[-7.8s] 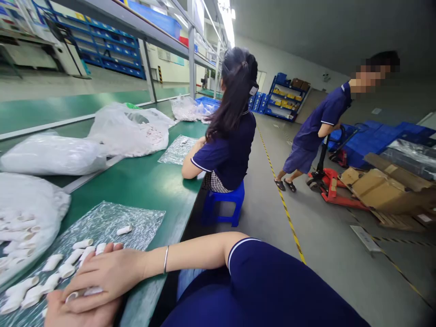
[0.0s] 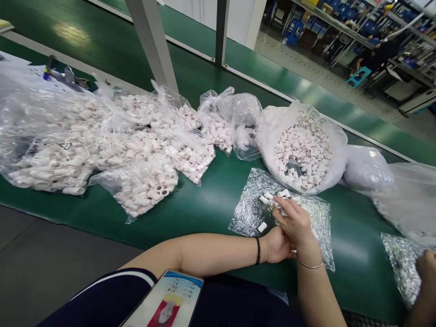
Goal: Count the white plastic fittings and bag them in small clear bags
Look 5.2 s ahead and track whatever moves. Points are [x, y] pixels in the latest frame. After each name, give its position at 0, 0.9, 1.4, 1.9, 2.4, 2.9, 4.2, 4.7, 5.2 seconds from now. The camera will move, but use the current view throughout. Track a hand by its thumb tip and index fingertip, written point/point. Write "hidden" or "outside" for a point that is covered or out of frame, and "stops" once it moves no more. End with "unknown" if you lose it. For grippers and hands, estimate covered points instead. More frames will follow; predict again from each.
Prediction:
small handful of white plastic fittings: [280, 208] hidden hidden [275, 201] [305, 210] [315, 206] [294, 203] hidden hidden

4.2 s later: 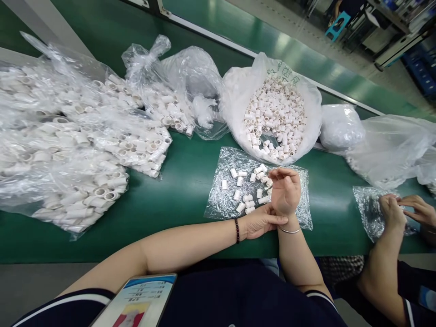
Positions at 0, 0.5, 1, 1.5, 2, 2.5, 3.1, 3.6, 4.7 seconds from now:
handful of white plastic fittings: hidden hidden hidden hidden hidden hidden [254, 128] [253, 129] [272, 211]
left hand: [293, 223]/[292, 211] [287, 219]/[292, 218] [289, 220]/[290, 218] [289, 220]/[287, 218] [286, 222]/[287, 218] [278, 222]/[288, 218] [278, 222]/[288, 217] [280, 224]/[287, 218] [270, 195]/[283, 205]
right hand: [285, 181]/[277, 174] [397, 196]/[392, 204] [280, 146]/[278, 137] [248, 139]/[246, 127] [246, 133]/[247, 126] [251, 132]/[252, 127] [250, 133]/[250, 128] [251, 136]/[248, 130] [264, 210]/[262, 200]

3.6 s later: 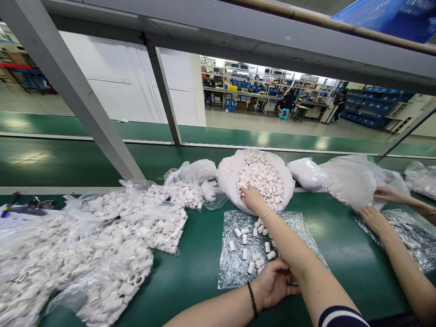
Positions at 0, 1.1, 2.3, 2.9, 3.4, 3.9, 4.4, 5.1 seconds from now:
handful of white plastic fittings: [245, 191] [281, 259] [320, 256] [312, 263] [315, 267] [302, 299] [315, 270] [302, 241]
handful of white plastic fittings: hidden hidden [282, 258] [282, 260] [277, 258] [277, 257] [278, 258] [251, 233]
left hand: [290, 270]/[296, 262] [274, 243]/[287, 248] [271, 242]/[285, 238] [270, 241]/[286, 239] [267, 240]/[282, 237] [267, 239]/[282, 237] [263, 238]/[282, 236] [233, 224]/[249, 213]
right hand: [244, 196]/[241, 192] [273, 260]/[270, 251] [337, 252]/[324, 238] [329, 253]/[314, 240] [327, 256]/[317, 255] [287, 295]/[302, 312] [310, 253]/[310, 267] [313, 237]/[314, 226]

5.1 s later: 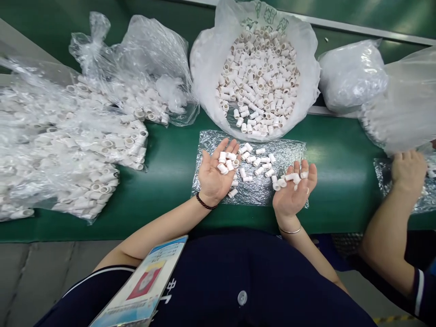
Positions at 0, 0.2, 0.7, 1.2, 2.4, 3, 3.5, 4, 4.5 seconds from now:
single white plastic fitting: hidden [295, 175] [262, 223] [265, 229] [259, 193] hidden hidden hidden hidden
left hand: [204, 149]/[228, 138] [204, 151]/[228, 139] [230, 200]/[235, 197] [240, 216]/[244, 208] [246, 208]/[252, 194] [234, 210]/[242, 204] [197, 200]/[203, 197] [193, 202]/[199, 200] [193, 203]/[198, 201]
right hand: [305, 179]/[313, 167] [291, 180]/[303, 167] [262, 218]/[268, 207] [264, 230]/[264, 229] [259, 203]/[255, 195] [284, 207]/[283, 202] [306, 205]/[302, 204] [308, 207]/[307, 205] [309, 205]/[309, 202]

